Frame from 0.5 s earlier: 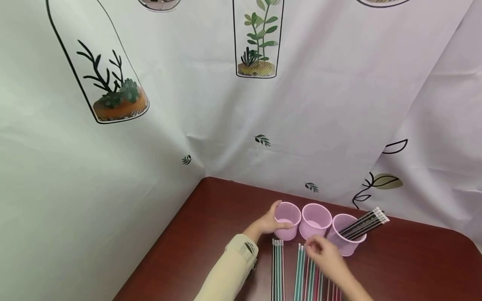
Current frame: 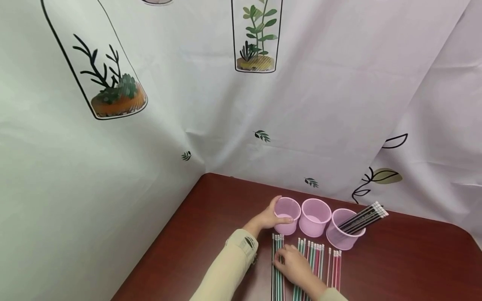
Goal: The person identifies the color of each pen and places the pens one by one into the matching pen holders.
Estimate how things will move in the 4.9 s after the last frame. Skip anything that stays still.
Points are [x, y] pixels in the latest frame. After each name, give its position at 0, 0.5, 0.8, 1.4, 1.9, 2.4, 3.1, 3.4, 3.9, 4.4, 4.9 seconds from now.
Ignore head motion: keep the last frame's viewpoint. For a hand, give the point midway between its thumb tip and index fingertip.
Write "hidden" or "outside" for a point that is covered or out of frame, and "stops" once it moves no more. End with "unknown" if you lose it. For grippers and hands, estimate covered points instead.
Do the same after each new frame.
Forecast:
black pencil: [276, 268] [279, 269] [279, 268] [279, 268] [291, 264] [311, 245] [373, 203] [383, 217] [378, 222] [365, 223] hidden
right hand: [273, 266] [280, 267] [279, 266] [279, 265] [289, 261] [312, 241] [375, 204] [389, 217] [383, 224] [370, 231] [323, 241]

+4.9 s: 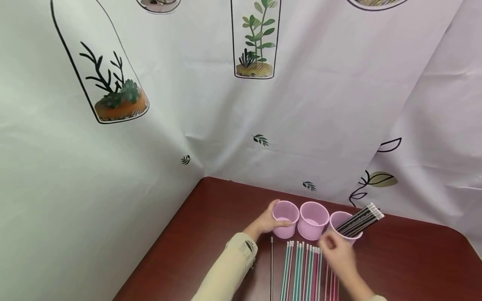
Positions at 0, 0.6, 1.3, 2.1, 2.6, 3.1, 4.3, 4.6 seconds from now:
black pencil: [271, 269] [271, 269] [276, 265] [322, 242] [366, 207] [370, 219] [364, 226] [364, 226]
right hand: [322, 243] [270, 269] [276, 269] [322, 238] [365, 206] [377, 221] [348, 267] [341, 275]

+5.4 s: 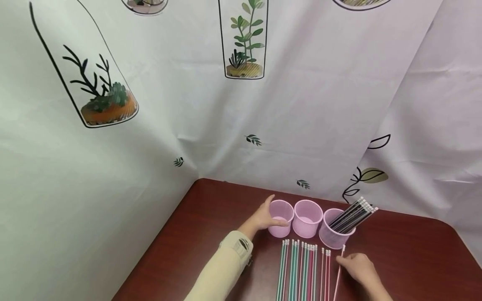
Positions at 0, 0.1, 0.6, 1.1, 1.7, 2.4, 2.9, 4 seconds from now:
red pencil: [339, 274] [339, 273] [334, 239] [334, 202] [319, 212] stops
right hand: [341, 266] [341, 265] [339, 226] [346, 199] [328, 210] [332, 210] unknown

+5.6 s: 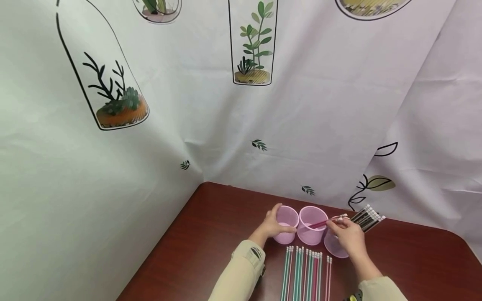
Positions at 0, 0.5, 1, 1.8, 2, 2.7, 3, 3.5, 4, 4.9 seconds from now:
red pencil: [330, 280] [330, 280] [330, 280] [330, 282] [332, 282] [337, 245] [340, 216] [328, 221] stops
right hand: [331, 226] [336, 232] [333, 272] [332, 274] [332, 272] [347, 228] [356, 212] [340, 222] [339, 224] [328, 274]

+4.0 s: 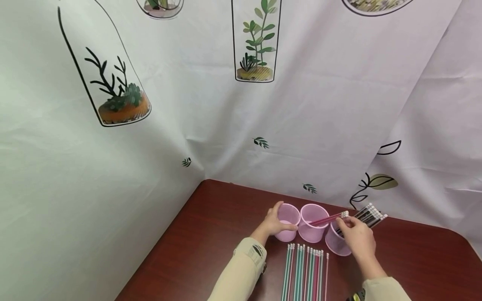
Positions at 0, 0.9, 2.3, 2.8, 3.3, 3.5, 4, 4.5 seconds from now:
red pencil: [327, 278] [326, 278] [343, 237] [347, 217] [342, 214] [333, 217] [328, 221] [328, 220]
right hand: [341, 223] [329, 271] [353, 221] [361, 210] [356, 211] [347, 215] [338, 223] [325, 242]

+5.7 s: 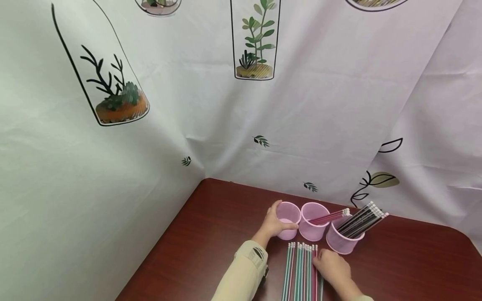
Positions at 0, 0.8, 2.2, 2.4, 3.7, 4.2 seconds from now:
red pencil: [317, 273] [317, 267] [328, 217] stops
red pencil: [314, 273] [314, 273] [314, 273] [314, 273] [315, 272] [317, 263]
right hand: [318, 266] [318, 258] [336, 220] [336, 222] [315, 263] [316, 249]

